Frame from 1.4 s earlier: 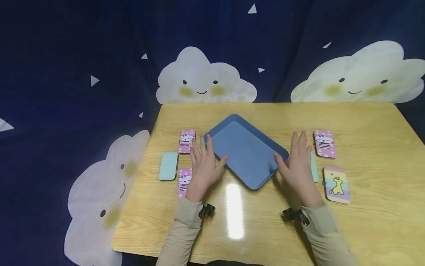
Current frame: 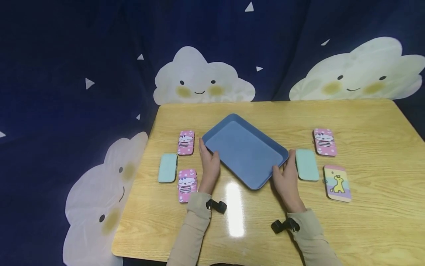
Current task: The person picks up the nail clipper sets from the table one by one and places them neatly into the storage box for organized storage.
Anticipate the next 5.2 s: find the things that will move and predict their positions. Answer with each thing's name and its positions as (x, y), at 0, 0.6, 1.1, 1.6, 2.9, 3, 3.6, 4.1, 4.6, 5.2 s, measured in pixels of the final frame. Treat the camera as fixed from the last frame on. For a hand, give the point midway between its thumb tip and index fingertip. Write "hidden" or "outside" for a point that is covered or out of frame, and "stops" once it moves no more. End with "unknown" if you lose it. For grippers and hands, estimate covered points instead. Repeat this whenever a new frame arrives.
left hand: (210, 145) (210, 146) (211, 147) (210, 151) (213, 166) (213, 166) (212, 167) (210, 168) (202, 175) (199, 185)
right hand: (287, 156) (288, 156) (290, 153) (293, 148) (285, 137) (285, 137) (284, 142) stops

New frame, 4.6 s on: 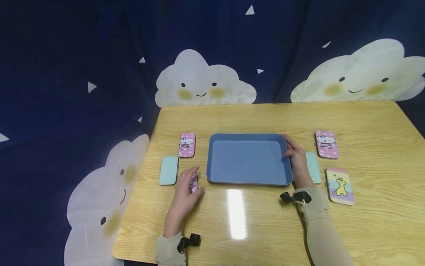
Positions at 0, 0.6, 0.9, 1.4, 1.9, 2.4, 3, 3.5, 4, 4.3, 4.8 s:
pink zebra nail clipper case: (192, 185) (192, 185) (192, 185) (193, 184) (193, 181) (194, 178) (199, 171) (204, 166) (210, 165) (212, 163) (219, 162)
left hand: (203, 178) (200, 188) (202, 187) (203, 184) (202, 182) (202, 178) (207, 172) (213, 167) (218, 166) (218, 162) (222, 159)

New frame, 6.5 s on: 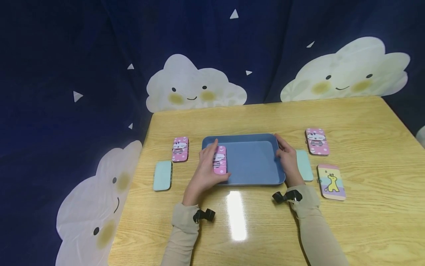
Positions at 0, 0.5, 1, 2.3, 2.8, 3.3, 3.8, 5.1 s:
pink zebra nail clipper case: (219, 160) (223, 159) (227, 159) (234, 158) (237, 157) (240, 157) (244, 156) (249, 157)
left hand: (225, 157) (229, 156) (233, 156) (243, 157) (246, 157) (249, 156) (252, 156) (257, 157)

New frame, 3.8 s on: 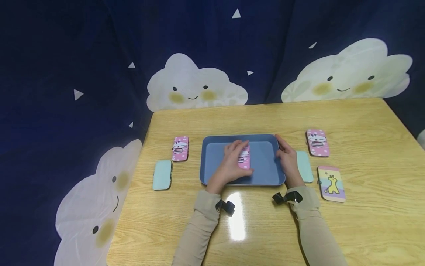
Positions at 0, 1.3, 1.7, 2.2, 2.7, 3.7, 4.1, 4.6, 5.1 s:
pink zebra nail clipper case: (244, 157) (249, 157) (251, 158) (254, 158) (258, 158) (261, 160) (259, 158) stops
left hand: (252, 156) (257, 157) (260, 157) (262, 157) (265, 157) (269, 160) (266, 157) (256, 153) (245, 150)

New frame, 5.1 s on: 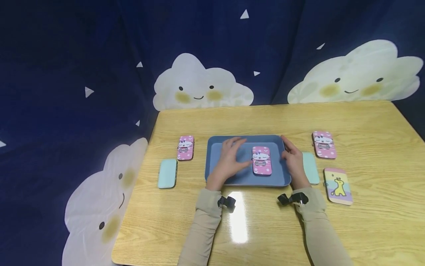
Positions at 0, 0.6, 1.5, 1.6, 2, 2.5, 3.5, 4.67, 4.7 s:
left hand: (251, 151) (236, 145) (202, 139) (200, 139) (195, 141) (194, 143) (192, 141) (194, 145) (194, 145)

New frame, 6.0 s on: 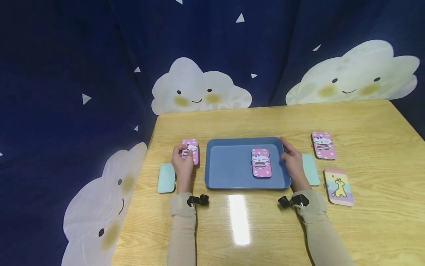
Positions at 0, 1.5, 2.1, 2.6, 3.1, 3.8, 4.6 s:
pink zebra nail clipper case: (190, 151) (211, 154) (222, 156) (228, 159) (234, 161) (241, 163) (245, 163)
left hand: (192, 149) (213, 154) (224, 156) (229, 159) (236, 161) (245, 160) (249, 161)

